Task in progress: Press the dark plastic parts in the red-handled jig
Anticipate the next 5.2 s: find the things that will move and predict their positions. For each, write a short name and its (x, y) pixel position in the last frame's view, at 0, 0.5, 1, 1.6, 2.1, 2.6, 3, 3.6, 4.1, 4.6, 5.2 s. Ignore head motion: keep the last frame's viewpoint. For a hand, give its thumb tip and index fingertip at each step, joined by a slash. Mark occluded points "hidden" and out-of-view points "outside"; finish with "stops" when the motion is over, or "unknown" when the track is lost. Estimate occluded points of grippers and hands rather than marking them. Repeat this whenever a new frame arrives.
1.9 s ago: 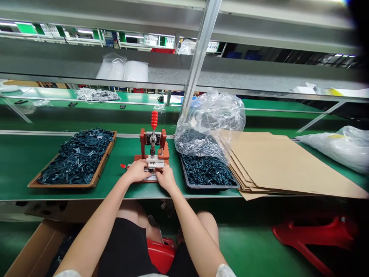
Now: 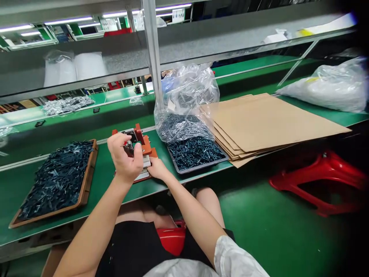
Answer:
large red ribbed press lever: (125, 142) (117, 120) stops
dark plastic assembly: hidden hidden hidden (138, 202) (85, 275) hidden hidden hidden hidden hidden hidden
left hand: (138, 144)/(131, 138) (113, 132)/(106, 117) (113, 169)/(121, 165) (124, 212)/(124, 201) (90, 275)/(89, 269) (118, 266)/(125, 259) (123, 259)/(118, 243) (135, 261)/(129, 245) (123, 247)/(121, 235) (76, 198)/(75, 198) (76, 196)/(72, 200)
right hand: (148, 167)/(142, 164) (146, 167)/(145, 168) (144, 168)/(141, 164) (143, 198)/(140, 200) (141, 195)/(137, 189) (142, 193)/(141, 180) (144, 201)/(140, 181) (151, 192)/(140, 179) (153, 193)/(142, 183) (154, 192)/(142, 185) (153, 195)/(144, 188)

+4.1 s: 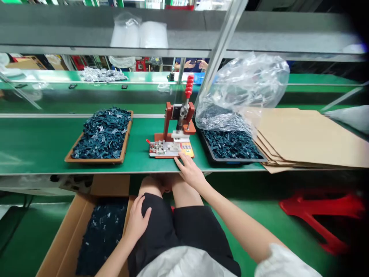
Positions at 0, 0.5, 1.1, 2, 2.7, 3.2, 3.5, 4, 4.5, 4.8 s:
flat dark plastic part: hidden hidden (111, 152) hidden (181, 211) (167, 164) hidden hidden hidden hidden
thin dark plastic insert: hidden hidden hidden hidden (235, 143) (216, 153) (191, 153) (189, 150) hidden hidden
left hand: (147, 206)/(145, 197) (117, 153)/(115, 154) (118, 151)/(113, 154) (194, 205)/(190, 205) (182, 210)/(180, 210) (171, 163)/(170, 164) (171, 144)/(172, 146) (171, 145)/(170, 145) (173, 150)/(173, 145) (174, 149)/(174, 145)
right hand: (182, 170)/(174, 158) (183, 169)/(174, 159) (183, 171)/(176, 163) (225, 147)/(219, 143) (234, 140)/(230, 142) (212, 152)/(207, 148) (191, 153)/(186, 153) (189, 151)/(186, 150) (181, 144)/(177, 142) (181, 145)/(177, 142)

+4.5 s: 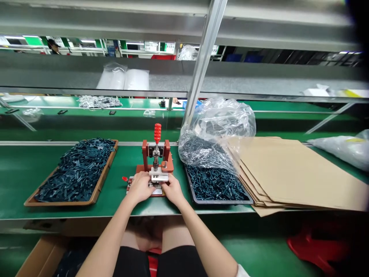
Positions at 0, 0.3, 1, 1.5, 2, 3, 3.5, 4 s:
large red ribbed press lever: (157, 132) (157, 132) (157, 132) (157, 132) (157, 132) (159, 158) (157, 132) (157, 132)
left hand: (153, 187)/(154, 180) (154, 186)/(154, 181) (154, 187)/(154, 184) (151, 188)/(154, 183) (148, 171)/(146, 162) (162, 150)/(162, 141) (140, 162)/(137, 154) (124, 172)/(127, 169)

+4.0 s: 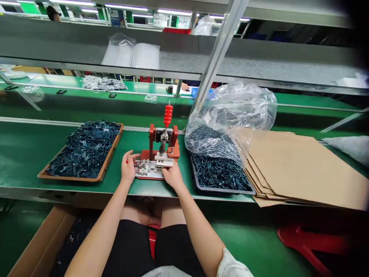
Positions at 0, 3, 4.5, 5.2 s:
thin dark plastic insert: hidden (214, 172) (177, 170) hidden
left hand: (131, 154)/(133, 152) (102, 165)/(102, 170) (156, 165)/(157, 166) (158, 173)/(158, 168)
right hand: (165, 166)/(162, 161) (212, 171)/(210, 168) (175, 171)/(173, 168) (164, 168)/(162, 165)

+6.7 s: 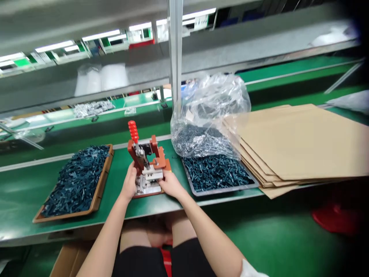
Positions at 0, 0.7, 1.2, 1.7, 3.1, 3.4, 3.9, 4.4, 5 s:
large red ribbed press lever: (133, 131) (139, 165) (134, 132) stops
flat dark plastic part: hidden hidden hidden hidden hidden hidden hidden (89, 200) (81, 202)
left hand: (132, 166)/(136, 160) (145, 165)/(148, 160) (132, 153)/(127, 139) (121, 175)/(132, 172) (106, 265)/(108, 261) (84, 215)/(86, 209) (89, 202)/(89, 200) (88, 202)/(91, 200) (85, 201)/(84, 197)
right hand: (158, 178)/(152, 175) (160, 180)/(152, 178) (158, 180)/(153, 175) (155, 180)/(153, 176) (167, 171)/(165, 162) (165, 169)/(166, 160) (166, 169)/(168, 162) (165, 183)/(163, 172) (164, 182)/(165, 178)

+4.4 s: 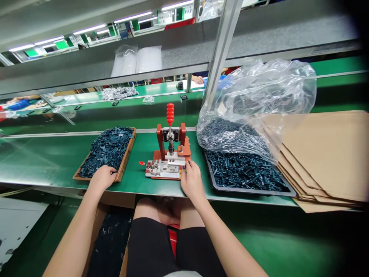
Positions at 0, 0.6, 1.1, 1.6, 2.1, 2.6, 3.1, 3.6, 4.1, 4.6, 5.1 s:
large red ribbed press lever: (170, 114) (170, 114) (170, 114) (170, 114) (170, 114) (170, 114) (170, 114) (170, 114) (170, 114) (172, 140) (177, 120)
flat dark plastic part: (114, 172) (108, 171) (155, 164) hidden hidden hidden hidden hidden hidden hidden hidden
left hand: (114, 173)/(116, 172) (112, 171)/(111, 168) (158, 166)/(158, 164) (167, 165)/(168, 167) (171, 171)/(172, 165) (170, 171)/(171, 168) (170, 172)/(172, 169) (158, 155)/(157, 148) (156, 142)/(155, 135) (191, 148)/(185, 138) unknown
right hand: (184, 171)/(184, 161) (184, 170)/(185, 167) (187, 171)/(181, 167) (186, 170)/(182, 167) (180, 168)/(176, 168) (175, 168)/(169, 166) (176, 168)/(170, 162) (177, 166)/(172, 162) (177, 165)/(173, 162) (180, 168)/(175, 164) (179, 166)/(176, 166)

